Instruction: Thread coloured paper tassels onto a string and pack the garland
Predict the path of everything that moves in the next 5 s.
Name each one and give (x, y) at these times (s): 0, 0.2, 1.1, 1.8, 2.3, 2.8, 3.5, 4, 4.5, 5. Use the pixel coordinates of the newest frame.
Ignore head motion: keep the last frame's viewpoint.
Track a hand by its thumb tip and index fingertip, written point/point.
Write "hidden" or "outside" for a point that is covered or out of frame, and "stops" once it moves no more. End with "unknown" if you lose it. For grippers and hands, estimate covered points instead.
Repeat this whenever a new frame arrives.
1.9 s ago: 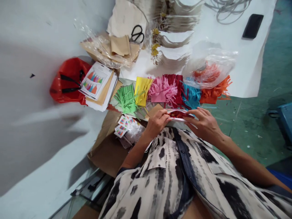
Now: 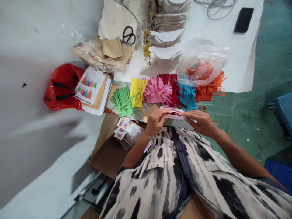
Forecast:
white printed tassel garland packet: (174, 114) (175, 114) (187, 116) (196, 121) (187, 115) (185, 116) (186, 118) (185, 119) (185, 120) (187, 121)
left hand: (166, 115)/(171, 113) (166, 114)/(169, 110) (183, 120)/(183, 109) (197, 122)/(194, 107) (184, 105)/(181, 100) (174, 108)/(178, 104) (174, 114)/(177, 110) (175, 118)/(178, 115) (177, 124)/(176, 117) (183, 127)/(179, 120)
right hand: (186, 120)/(180, 115) (183, 121)/(179, 113) (194, 113)/(196, 110) (196, 112)/(195, 110) (198, 115)/(193, 109) (199, 118)/(196, 106) (199, 117)/(194, 116) (196, 119)/(193, 117) (200, 123)/(196, 116) (202, 121)/(195, 116)

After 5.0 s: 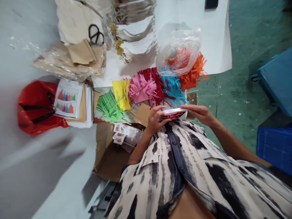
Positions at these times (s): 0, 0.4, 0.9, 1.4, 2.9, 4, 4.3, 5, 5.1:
white printed tassel garland packet: (174, 114) (178, 113) (177, 111) (178, 111) (179, 111) (182, 112) (182, 112) (178, 111) (179, 111)
left hand: (171, 121)/(166, 115) (174, 116)/(174, 116) (174, 117)/(173, 116) (174, 115)/(173, 115) (174, 113)/(173, 113) (187, 110)/(192, 107) (183, 108)/(190, 109) (174, 111)/(179, 104) (174, 112)/(179, 105)
right hand: (188, 111)/(181, 107) (188, 113)/(181, 107) (179, 116)/(177, 114) (186, 115)/(184, 113) (189, 109)/(185, 109) (187, 112)/(186, 112) (187, 112)/(186, 113) (187, 113)/(187, 109) (186, 114)/(183, 107)

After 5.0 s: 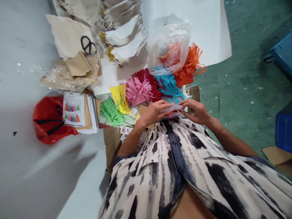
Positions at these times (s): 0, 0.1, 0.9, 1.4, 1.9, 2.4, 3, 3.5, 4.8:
white printed tassel garland packet: (172, 111) (173, 111) (173, 112) (173, 115) (173, 114) (173, 114) (169, 110) (164, 109) (164, 110)
left hand: (169, 112)/(173, 104) (168, 113)/(173, 105) (167, 114)/(173, 108) (168, 122)/(172, 113) (167, 116)/(174, 112) (168, 115)/(171, 108) (159, 106)/(161, 98) (156, 103)/(156, 96) (158, 110)/(150, 98)
right hand: (182, 113)/(180, 109) (180, 114)/(177, 107) (182, 109)/(179, 110) (181, 117)/(173, 110) (179, 116)/(175, 112) (177, 113)/(174, 110) (167, 105)/(164, 88) (167, 103)/(163, 95) (172, 105)/(171, 94)

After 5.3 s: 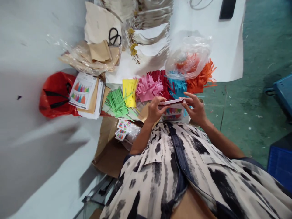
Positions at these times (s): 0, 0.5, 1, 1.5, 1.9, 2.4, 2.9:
white printed tassel garland packet: (174, 110) (176, 112) (178, 113) (178, 114) (178, 114) (176, 115) (180, 114)
left hand: (170, 107)/(167, 101) (172, 110)/(173, 103) (173, 111)/(175, 105) (171, 111)/(176, 107) (176, 113)/(178, 107) (176, 112)/(180, 109) (175, 113)/(181, 112)
right hand: (182, 105)/(183, 93) (184, 106)/(183, 103) (187, 109)/(184, 107) (185, 112)/(182, 107) (185, 110)/(182, 107) (182, 112)/(181, 111) (185, 114)/(186, 115)

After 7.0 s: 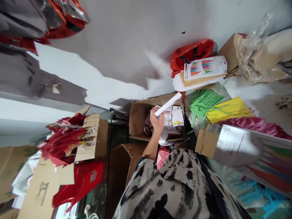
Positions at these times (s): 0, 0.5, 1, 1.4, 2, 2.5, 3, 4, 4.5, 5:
white printed tassel garland packet: hidden hidden (255, 160) (254, 174) outside (286, 203) (277, 197) (268, 194) (262, 191) (257, 192)
white printed tassel garland packet: (168, 105) (165, 108) (169, 116) stops
left hand: (164, 112)/(160, 110) (161, 108)/(156, 104) (166, 107)/(161, 102) (258, 161)/(275, 138) outside (290, 192)/(289, 180) (289, 191)/(289, 180) (276, 190)/(284, 189) (270, 187)/(284, 190) (262, 186)/(270, 186)

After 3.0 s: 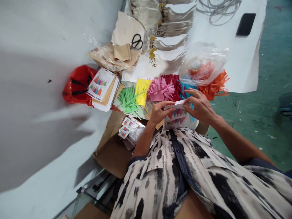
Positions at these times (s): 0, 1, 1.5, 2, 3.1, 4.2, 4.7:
white printed tassel garland packet: (180, 116) (177, 118) (178, 119) (181, 119) (185, 117) (189, 121) (168, 115)
left hand: (176, 110)/(174, 104) (178, 113)/(179, 108) (178, 113)/(181, 108) (180, 114)/(182, 109) (181, 111)/(183, 109) (189, 122)/(191, 116) (155, 118)/(155, 113)
right hand: (184, 106)/(183, 105) (178, 111)/(176, 111) (179, 112)/(178, 112) (179, 111)/(179, 112) (194, 111)/(192, 109) (194, 120)/(196, 121) (201, 108)/(199, 106)

